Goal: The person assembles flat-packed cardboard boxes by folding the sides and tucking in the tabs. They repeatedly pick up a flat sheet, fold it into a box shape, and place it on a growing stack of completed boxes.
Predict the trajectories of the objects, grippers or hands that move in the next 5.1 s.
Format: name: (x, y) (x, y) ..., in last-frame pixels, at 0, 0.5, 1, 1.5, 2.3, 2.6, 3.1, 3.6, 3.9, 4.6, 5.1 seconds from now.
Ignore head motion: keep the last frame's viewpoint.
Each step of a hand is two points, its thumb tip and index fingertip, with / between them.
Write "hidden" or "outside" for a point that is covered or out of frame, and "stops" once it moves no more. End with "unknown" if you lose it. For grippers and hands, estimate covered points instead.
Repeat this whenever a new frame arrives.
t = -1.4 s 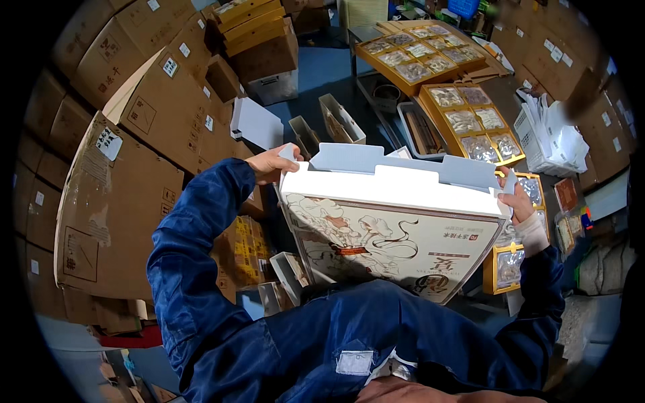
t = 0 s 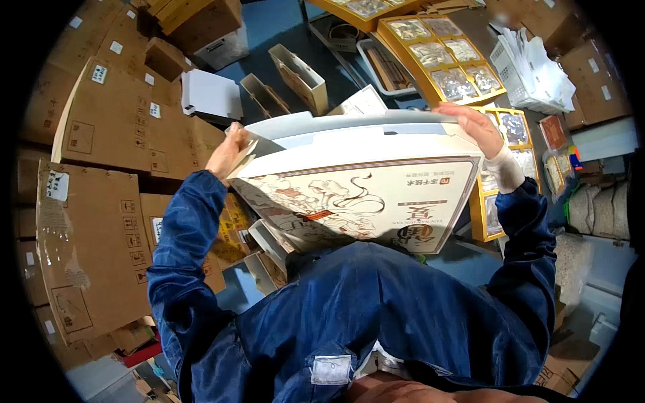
cream illustrated gift box with ribbon handles: (355, 186) (353, 188) (356, 187) (351, 191) (361, 196) (354, 185) (337, 193) (338, 195) (339, 183) (343, 187) (328, 181)
left hand: (239, 127)/(256, 131) (261, 170)/(265, 147) (281, 165)/(266, 157) (298, 184)/(272, 166) (348, 200)/(329, 159) (292, 166)/(284, 138) (305, 193)/(273, 176) (305, 201)/(275, 180) (301, 231)/(293, 154) (305, 215)/(298, 158) (240, 189)/(242, 149)
right hand: (459, 121)/(443, 115) (437, 144)/(425, 123) (421, 142)/(420, 125) (409, 165)/(410, 139) (403, 174)/(399, 152) (420, 155)/(411, 131) (382, 180)/(372, 140) (381, 175)/(366, 146) (396, 175)/(379, 129) (412, 195)/(386, 135) (422, 185)/(400, 126)

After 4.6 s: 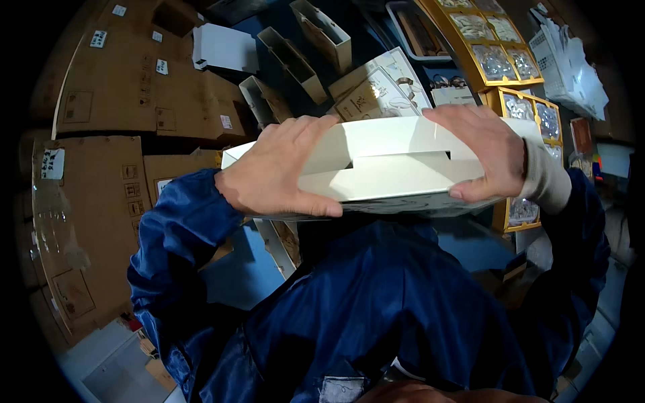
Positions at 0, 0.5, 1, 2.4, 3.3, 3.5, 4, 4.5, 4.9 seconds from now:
cream illustrated gift box with ribbon handles: (383, 169) (367, 161) (369, 203) (381, 221) (378, 207) (362, 174) (316, 97) (344, 86) (351, 137)
left hand: (334, 198)/(329, 125) (253, 164)/(258, 111) (299, 264)/(232, 154) (328, 269)/(277, 207) (335, 261)/(284, 202) (306, 225)/(247, 175) (186, 174)/(195, 157) (264, 169)/(272, 161) (259, 128)/(234, 107)
right hand: (462, 190)/(440, 113) (474, 181)/(456, 104) (433, 187)/(417, 137) (416, 209)/(419, 171) (409, 186)/(405, 153) (404, 156)/(397, 113) (467, 98)/(462, 84) (417, 111)/(416, 87) (385, 174)/(374, 164)

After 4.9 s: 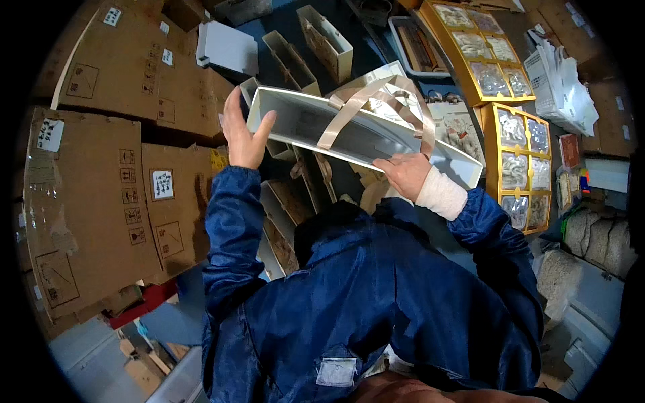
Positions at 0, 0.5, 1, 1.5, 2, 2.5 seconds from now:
cream illustrated gift box with ribbon handles: (363, 136) (376, 179) (394, 169) (431, 221) (412, 194) (419, 192)
left hand: (272, 121)/(248, 98) (309, 180)/(301, 177) (330, 166)/(323, 161) (382, 202)/(382, 196) (375, 187)/(371, 182) (361, 192)/(362, 185)
right hand: (392, 174)/(382, 163) (445, 194)/(449, 181) (449, 202)/(445, 187) (439, 204)/(436, 198) (412, 168)/(411, 162) (404, 169)/(404, 162)

